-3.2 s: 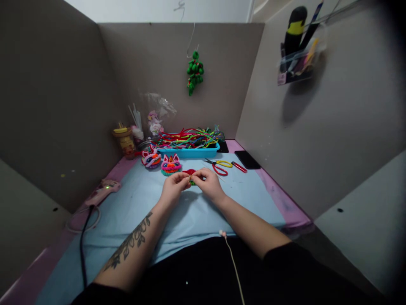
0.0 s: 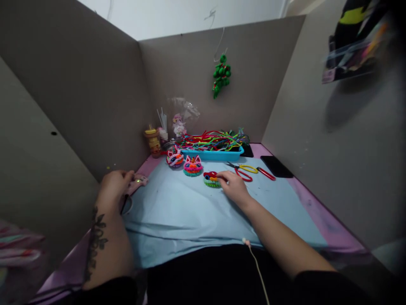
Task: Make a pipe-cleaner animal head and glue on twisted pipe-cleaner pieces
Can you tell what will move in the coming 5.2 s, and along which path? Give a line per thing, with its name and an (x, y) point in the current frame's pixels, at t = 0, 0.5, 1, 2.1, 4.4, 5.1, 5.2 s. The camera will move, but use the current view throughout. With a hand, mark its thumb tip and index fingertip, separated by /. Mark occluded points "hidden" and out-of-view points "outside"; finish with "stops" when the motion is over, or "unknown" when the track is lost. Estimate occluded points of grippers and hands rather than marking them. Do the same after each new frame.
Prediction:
red and green pipe-cleaner animal head: (213, 179) (213, 179) (213, 179) (213, 179) (214, 175) (200, 161) (204, 163)
pink hot glue gun: (136, 183) (134, 176) (131, 169) (183, 172) hidden (185, 163) (188, 163)
right hand: (219, 179)/(215, 178) (224, 174)/(221, 174) (225, 174)/(222, 174) (223, 175)/(224, 177) (223, 169)/(228, 173) (220, 174)/(223, 174) (214, 179)/(217, 179)

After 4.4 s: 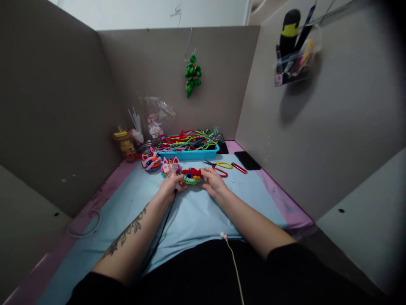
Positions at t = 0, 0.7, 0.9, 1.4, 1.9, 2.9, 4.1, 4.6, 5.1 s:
red and green pipe-cleaner animal head: (192, 176) (177, 164) (180, 166) (195, 161) (200, 160) stops
pink hot glue gun: hidden (160, 167) (163, 167) (168, 165) (177, 173) (178, 174) (180, 173) (178, 172) (119, 188)
right hand: (199, 169)/(204, 172) (195, 175)/(199, 175) (190, 181)/(193, 180) (201, 168)/(205, 168) (203, 166)/(207, 166) (202, 167)/(206, 167) (204, 166)/(208, 165) (207, 164)/(211, 164) (207, 164)/(211, 164)

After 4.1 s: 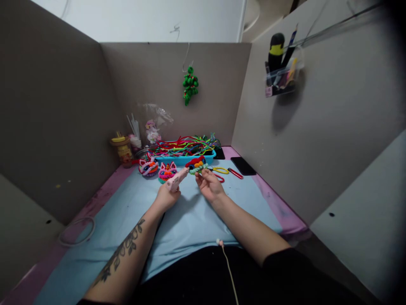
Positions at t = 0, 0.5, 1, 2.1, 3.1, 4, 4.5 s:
red and green pipe-cleaner animal head: (197, 165) (199, 164) (198, 164) (184, 172) (193, 180) stops
pink hot glue gun: (177, 179) (175, 177) (115, 194) (111, 198) stops
left hand: (178, 192)/(187, 171) (175, 190)/(181, 171) (122, 195)/(112, 193) (176, 172)/(181, 172) (185, 177)/(189, 176) stops
right hand: (201, 171)/(205, 171) (204, 170)/(208, 170) (204, 170)/(208, 170) (192, 181)/(195, 180) (200, 177)/(196, 178) stops

